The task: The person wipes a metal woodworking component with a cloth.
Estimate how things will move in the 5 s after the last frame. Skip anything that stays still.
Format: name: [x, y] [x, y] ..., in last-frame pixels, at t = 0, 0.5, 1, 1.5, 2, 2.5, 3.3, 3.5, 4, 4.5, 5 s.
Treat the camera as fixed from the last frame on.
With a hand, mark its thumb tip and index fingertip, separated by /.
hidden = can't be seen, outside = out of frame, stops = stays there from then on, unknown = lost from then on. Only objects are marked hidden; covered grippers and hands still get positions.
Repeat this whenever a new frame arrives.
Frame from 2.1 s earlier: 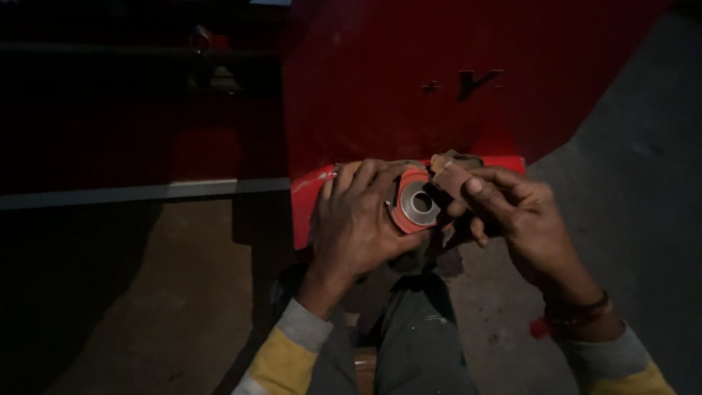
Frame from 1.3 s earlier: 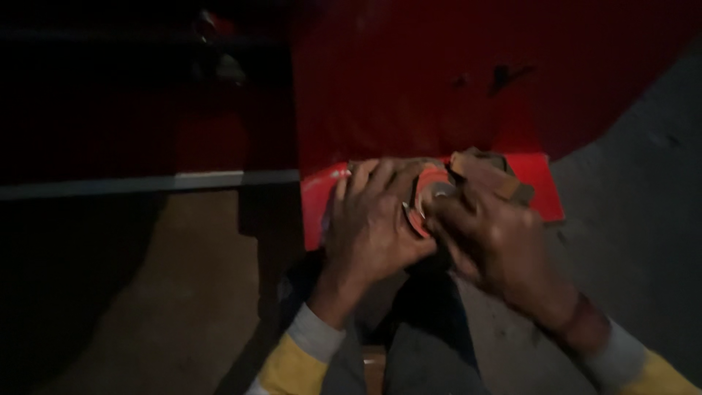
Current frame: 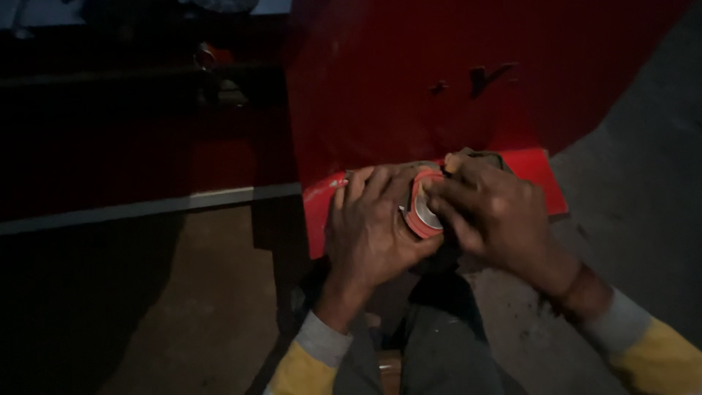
small piece of brown abrasive cloth: [428, 190] [430, 186] [429, 195] [427, 192] [435, 213] [424, 196] [429, 205] [425, 213] [410, 203] [416, 198] [426, 207]
left hand: [435, 231]/[417, 166] [440, 233]/[417, 169] [442, 230]/[420, 168] [439, 230]/[422, 167] [435, 230]/[415, 165] [437, 232]/[426, 163] [433, 229]/[420, 163] [433, 229]/[419, 161] [430, 222]/[420, 164] [423, 220]/[420, 166] [436, 227]/[419, 162]
right hand: [438, 210]/[432, 198] [436, 214]/[430, 198] [436, 210]/[432, 193] [440, 216]/[436, 199] [439, 227]/[429, 203] [437, 230]/[427, 206] [435, 220]/[425, 197] [436, 228]/[425, 205] [423, 225]/[417, 205] [422, 215]/[420, 196] [428, 225]/[423, 205]

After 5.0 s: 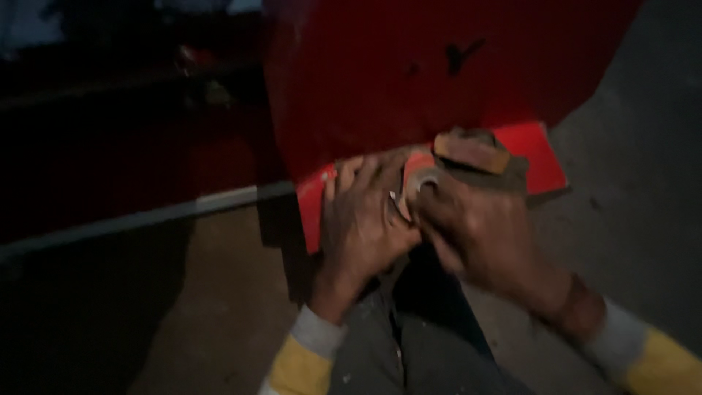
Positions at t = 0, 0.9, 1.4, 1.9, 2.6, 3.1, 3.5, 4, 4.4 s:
small piece of brown abrasive cloth: [418, 200] [418, 198] [421, 208] [408, 185] [423, 175] [423, 186] [420, 191] [423, 184] [414, 192]
right hand: [422, 217]/[415, 197] [424, 206]/[418, 186] [425, 223]/[421, 199] [423, 215]/[416, 191] [429, 194]/[426, 172] [432, 198]/[428, 181] [441, 197]/[430, 186] [428, 196]/[422, 185] [425, 200]/[421, 184]

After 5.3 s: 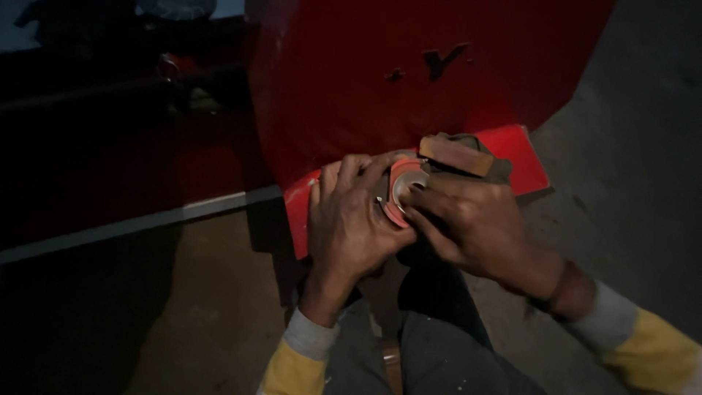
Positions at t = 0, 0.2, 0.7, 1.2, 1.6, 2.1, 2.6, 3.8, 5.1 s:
orange cutter head with steel hub: [407, 191] [410, 192] [417, 189] [408, 194] [417, 182] [410, 187] [408, 181] [405, 198] [425, 182]
small piece of brown abrasive cloth: [405, 196] [422, 197] [434, 201] [401, 197] [411, 195] [403, 195] [408, 196] [396, 183] [532, 160]
left hand: [418, 217]/[394, 155] [425, 222]/[397, 153] [429, 231]/[406, 150] [433, 223]/[412, 150] [435, 220]/[416, 149] [427, 220]/[405, 150] [424, 219]/[408, 149] [421, 223]/[406, 152] [433, 220]/[396, 166]
right hand: [416, 219]/[411, 200] [430, 215]/[418, 194] [447, 197]/[440, 182] [420, 192]/[425, 175] [426, 191]/[439, 175] [414, 188]/[422, 166] [413, 192]/[425, 176] [414, 185]/[431, 171] [531, 135]/[522, 149]

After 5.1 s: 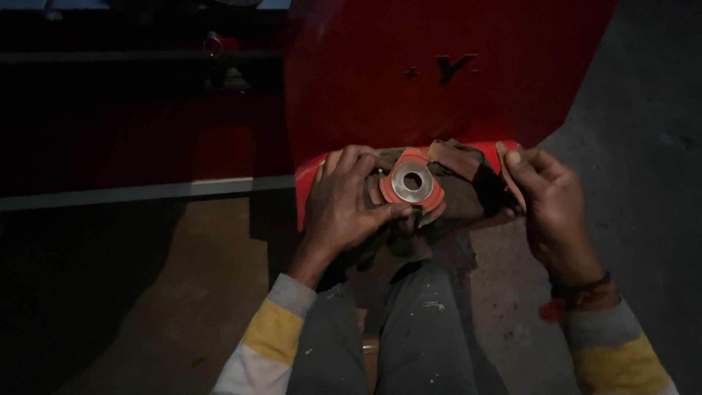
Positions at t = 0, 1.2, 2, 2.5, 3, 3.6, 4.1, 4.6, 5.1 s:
orange cutter head with steel hub: [411, 181] [398, 183] [404, 181] [396, 186] [397, 184] [399, 186] [400, 181] [403, 183] [416, 179]
small piece of brown abrasive cloth: [509, 176] [397, 180] [406, 189] [391, 180] [391, 181] [391, 182] [393, 177] [397, 162] [410, 199]
right hand: [510, 153]/[502, 165] [406, 185]/[415, 168] [415, 187]/[426, 177] [398, 183]/[415, 169] [399, 182]/[411, 165] [400, 183]/[410, 161] [399, 180]/[414, 167] [412, 167]/[424, 156] [420, 188]/[433, 175]

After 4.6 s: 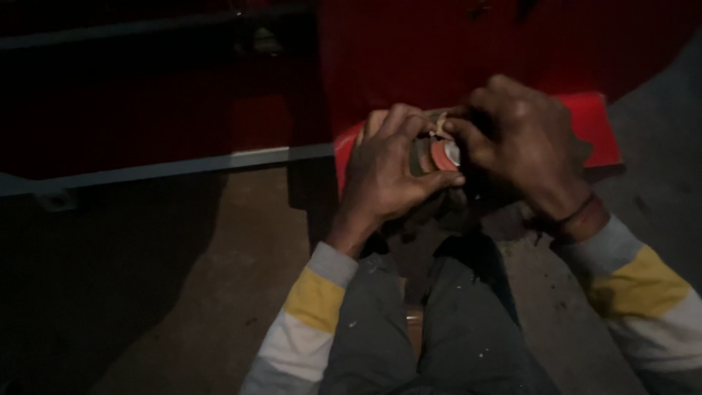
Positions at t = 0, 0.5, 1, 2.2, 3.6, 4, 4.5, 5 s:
orange cutter head with steel hub: [450, 150] [466, 145] [454, 157] [441, 151] [457, 148] [462, 148] [443, 165] [464, 150]
small piece of brown abrasive cloth: [442, 125] [457, 168] [448, 146] [434, 127] [462, 147] [464, 172] [429, 157] [467, 175]
right hand: [460, 131]/[475, 117] [470, 155]/[486, 139] [467, 150]/[484, 136] [456, 132]/[474, 124] [463, 148]/[487, 131] [463, 160]/[480, 141] [451, 158]/[464, 143] [465, 170]/[476, 153]

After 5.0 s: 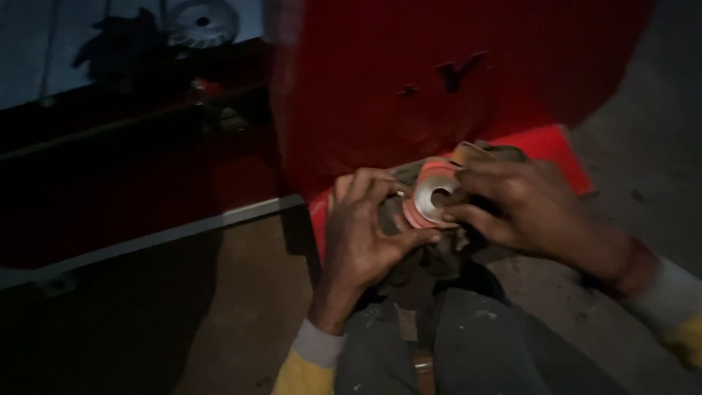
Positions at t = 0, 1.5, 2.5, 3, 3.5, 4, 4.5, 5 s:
orange cutter head with steel hub: [437, 196] [421, 194] [425, 189] [421, 207] [432, 192] [412, 210] [430, 192] [417, 193]
small piece of brown abrasive cloth: [444, 218] [419, 208] [436, 210] [407, 202] [442, 218] [398, 203] [435, 214] [410, 199]
right hand: [442, 215]/[449, 196] [430, 209]/[437, 188] [435, 207]/[437, 188] [425, 201]/[427, 183] [440, 208]/[449, 190] [419, 200]/[424, 182] [437, 209]/[442, 189] [427, 201]/[433, 178]

